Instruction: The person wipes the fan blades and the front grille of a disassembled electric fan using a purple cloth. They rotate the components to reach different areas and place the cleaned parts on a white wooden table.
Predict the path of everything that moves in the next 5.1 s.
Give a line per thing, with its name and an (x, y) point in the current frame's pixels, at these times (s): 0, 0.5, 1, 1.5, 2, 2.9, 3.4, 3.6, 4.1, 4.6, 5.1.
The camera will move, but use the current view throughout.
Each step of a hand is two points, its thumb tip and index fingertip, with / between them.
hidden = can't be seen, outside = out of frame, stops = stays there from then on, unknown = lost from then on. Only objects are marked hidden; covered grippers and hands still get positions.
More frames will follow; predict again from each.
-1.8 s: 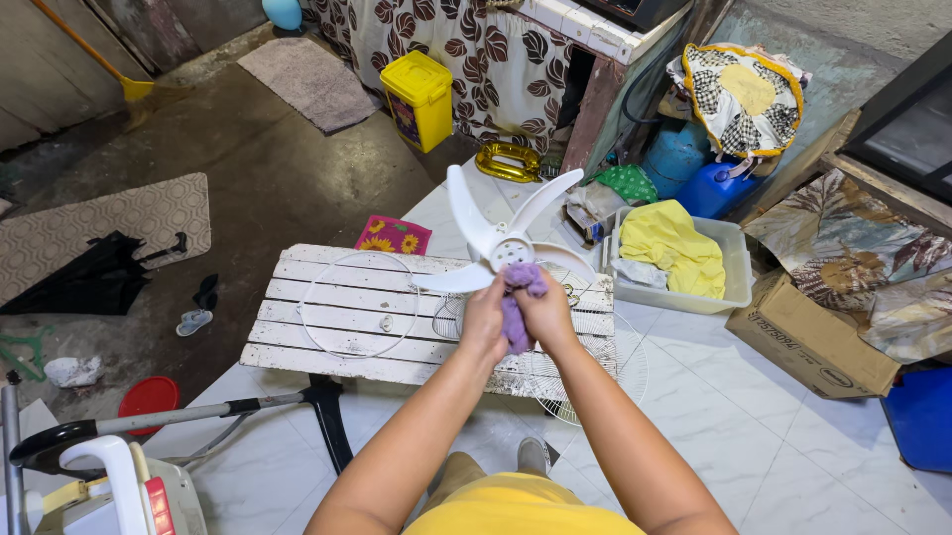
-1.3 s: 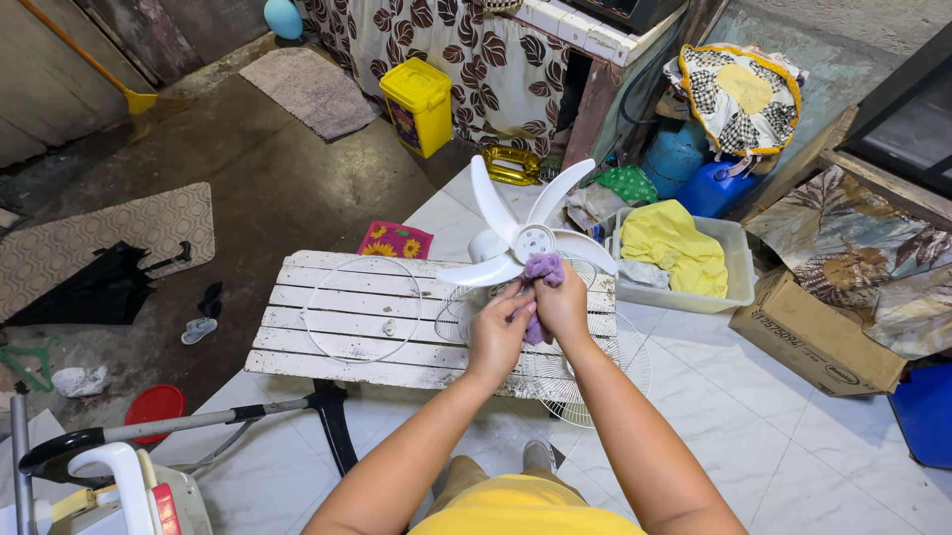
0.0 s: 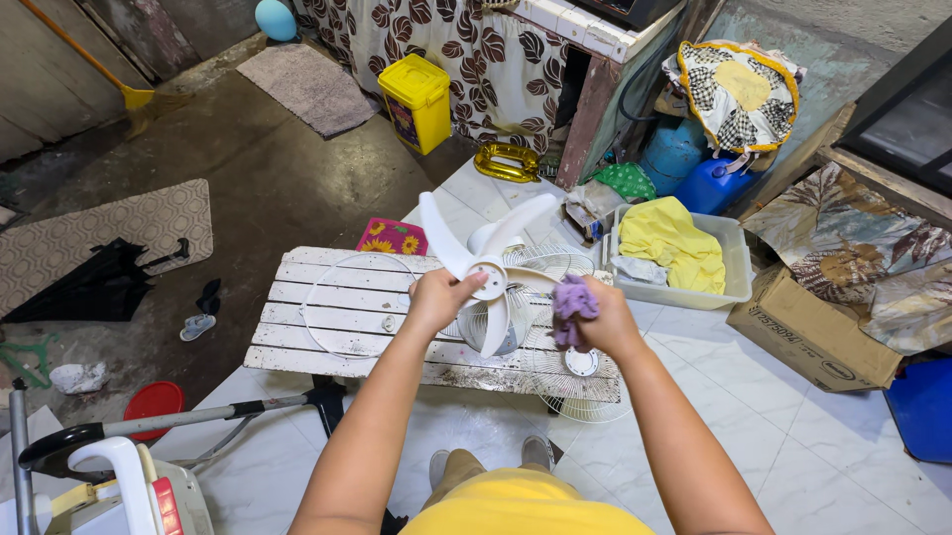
white plastic fan blade: (485, 279) (494, 283) (508, 297) (513, 310) (519, 316) (497, 297) (507, 302) (511, 301) (505, 299) (518, 297) (491, 275)
purple cloth: (573, 308) (564, 286) (536, 308) (549, 307) (567, 327) (613, 299) (601, 281) (532, 313) (538, 316) (546, 347) (572, 311)
left hand: (484, 276)/(476, 281) (493, 282)/(486, 290) (512, 298)/(497, 303) (522, 312)/(511, 318) (529, 322)/(517, 326) (498, 298)/(485, 307) (509, 301)/(500, 304) (514, 302)/(504, 306) (509, 301)/(500, 303) (524, 306)/(508, 309) (488, 275)/(484, 285)
right hand: (573, 305)/(573, 290) (571, 297)/(572, 269) (543, 305)/(535, 293) (543, 298)/(540, 289) (545, 304)/(541, 298) (644, 253)/(644, 279) (657, 243)/(613, 262) (547, 303)/(556, 290) (545, 304)/(537, 288) (551, 321)/(539, 318) (593, 301)/(580, 278)

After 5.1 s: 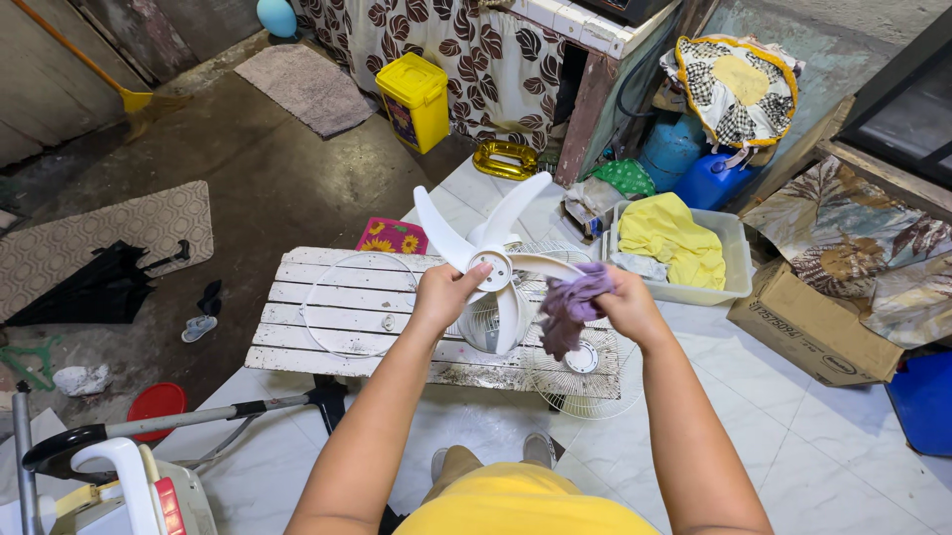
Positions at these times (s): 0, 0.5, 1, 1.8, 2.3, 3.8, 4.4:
white plastic fan blade: (489, 270) (511, 275) (509, 281) (506, 281) (512, 267) (509, 275) (549, 306)
purple cloth: (571, 306) (548, 291) (541, 278) (550, 304) (543, 302) (541, 317) (608, 324)
left hand: (486, 271)/(482, 280) (509, 275)/(516, 291) (510, 283)/(514, 299) (503, 282)/(513, 292) (511, 265)/(512, 284) (497, 292)/(494, 268) (532, 311)/(546, 282)
right hand: (592, 296)/(578, 273) (551, 287)/(541, 263) (544, 281)/(542, 260) (564, 286)/(561, 262) (548, 294)/(543, 269) (569, 291)/(558, 262) (607, 318)/(584, 292)

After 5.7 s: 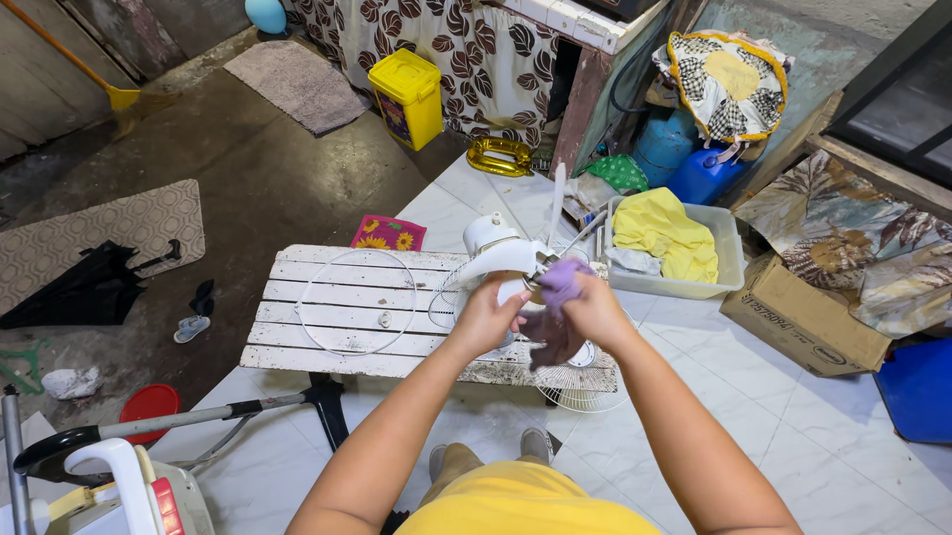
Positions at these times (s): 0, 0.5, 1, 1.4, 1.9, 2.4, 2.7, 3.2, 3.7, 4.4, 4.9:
purple cloth: (558, 306) (548, 295) (595, 295) (541, 311) (534, 311) (566, 332) (561, 337) (548, 319) (544, 320) (574, 340) (535, 322)
left hand: (528, 294)/(529, 280) (520, 297)/(517, 269) (513, 298)/(512, 270) (526, 301)/(528, 283) (515, 291)/(514, 274) (520, 296)/(521, 275) (525, 304)/(526, 276) (520, 307)/(528, 291) (515, 299)/(526, 259) (519, 301)/(525, 274) (518, 304)/(522, 294)
right hand: (555, 298)/(547, 292) (552, 308)/(542, 297) (594, 303)/(595, 278) (550, 312)/(544, 291) (547, 312)/(536, 287) (601, 290)/(572, 284) (571, 308)/(551, 289) (554, 301)/(536, 293) (550, 301)/(534, 283) (580, 301)/(565, 285) (551, 311)/(536, 291)

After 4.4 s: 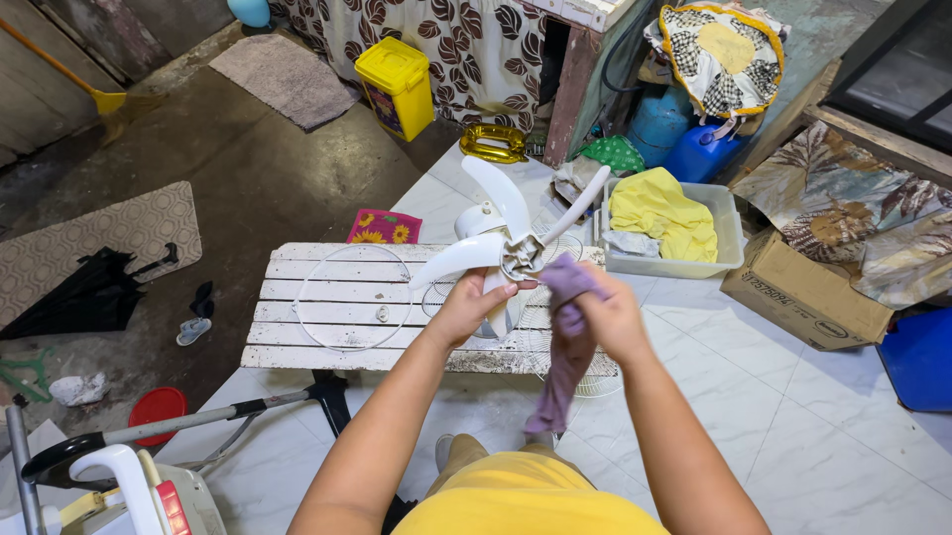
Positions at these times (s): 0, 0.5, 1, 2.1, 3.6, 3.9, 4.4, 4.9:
white plastic fan blade: (521, 257) (529, 261) (508, 256) (510, 254) (514, 249) (501, 243) (535, 245) (529, 250)
purple cloth: (568, 327) (529, 311) (562, 326) (546, 297) (537, 313) (572, 298) (532, 292) (527, 317)
left hand: (512, 290)/(518, 262) (512, 293)/(516, 283) (505, 291)/(518, 268) (501, 282)/(506, 275) (493, 279)/(494, 252) (482, 269)/(482, 241) (517, 279)/(521, 272) (509, 285)/(507, 265)
right hand: (573, 288)/(558, 272) (545, 298)/(529, 279) (573, 288)/(556, 270) (553, 296)/(543, 279) (548, 297)/(541, 274) (565, 281)/(579, 261) (545, 277)/(544, 262) (527, 286)/(526, 269)

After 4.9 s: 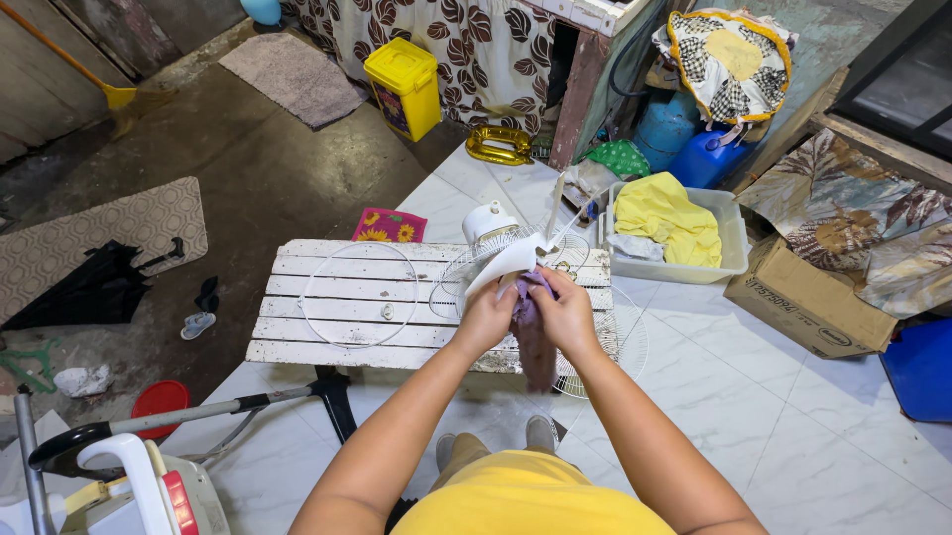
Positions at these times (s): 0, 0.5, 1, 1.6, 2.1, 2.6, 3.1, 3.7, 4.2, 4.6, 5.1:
white plastic fan blade: (534, 253) (524, 248) (528, 252) (525, 245) (535, 255) (511, 245) (509, 244) (524, 261) (519, 245) (509, 240) (526, 251)
purple cloth: (531, 320) (533, 306) (513, 284) (514, 311) (529, 326) (561, 306) (598, 312) (563, 290) (540, 319) (578, 290) (534, 313)
left hand: (514, 287)/(512, 268) (506, 276)/(507, 254) (509, 291)/(510, 265) (504, 278)/(508, 260) (513, 286)/(521, 256) (503, 268)/(497, 251) (491, 267)/(499, 244) (474, 252)/(505, 245) (524, 278)/(502, 225) (502, 258)/(514, 258) (524, 267)/(528, 260)
right hand: (532, 289)/(531, 271) (561, 277)/(548, 267) (526, 279)/(524, 264) (527, 288)/(523, 262) (538, 284)/(530, 267) (574, 276)/(558, 262) (640, 260)/(624, 248) (573, 275)/(568, 262) (549, 279)/(546, 274) (605, 253)/(600, 246) (544, 288)/(542, 269)

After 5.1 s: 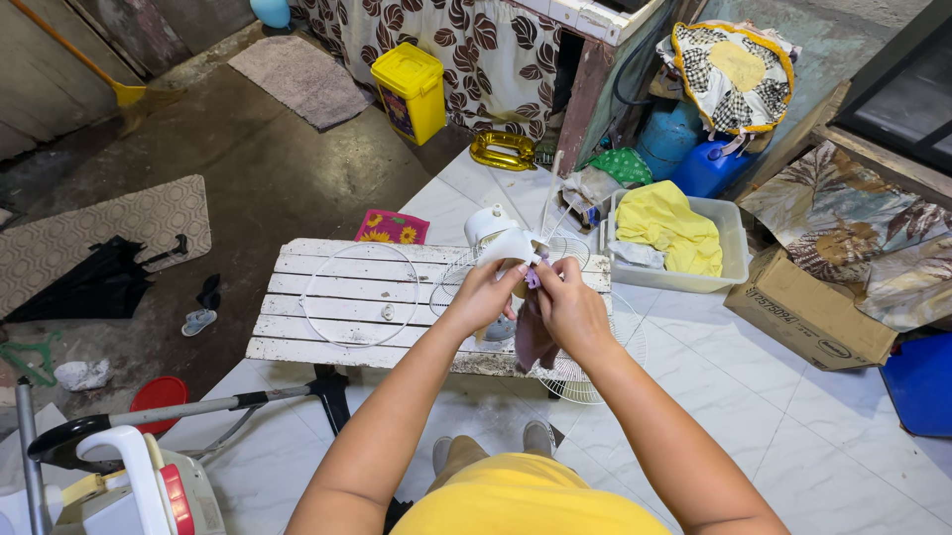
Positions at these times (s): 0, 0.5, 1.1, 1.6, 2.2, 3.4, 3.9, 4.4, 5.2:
white plastic fan blade: (525, 253) (520, 259) (508, 256) (522, 267) (522, 259) (522, 268) (516, 252) (514, 253) (506, 255)
purple cloth: (533, 315) (530, 326) (540, 328) (568, 309) (521, 310) (518, 311) (536, 315) (512, 314) (546, 311)
left hand: (523, 269)/(527, 262) (515, 268)/(517, 265) (496, 262)/(504, 265) (505, 274)/(511, 266) (509, 272)/(514, 273) (522, 285)/(523, 267) (497, 270)/(503, 280) (502, 274)/(510, 276) (480, 273)/(497, 263)
right hand: (542, 290)/(540, 271) (538, 299)/(530, 277) (563, 294)/(551, 282) (574, 287)/(564, 265) (535, 295)/(533, 272) (529, 317)/(529, 294) (567, 286)/(548, 287) (520, 295)/(520, 271) (582, 275)/(559, 263)

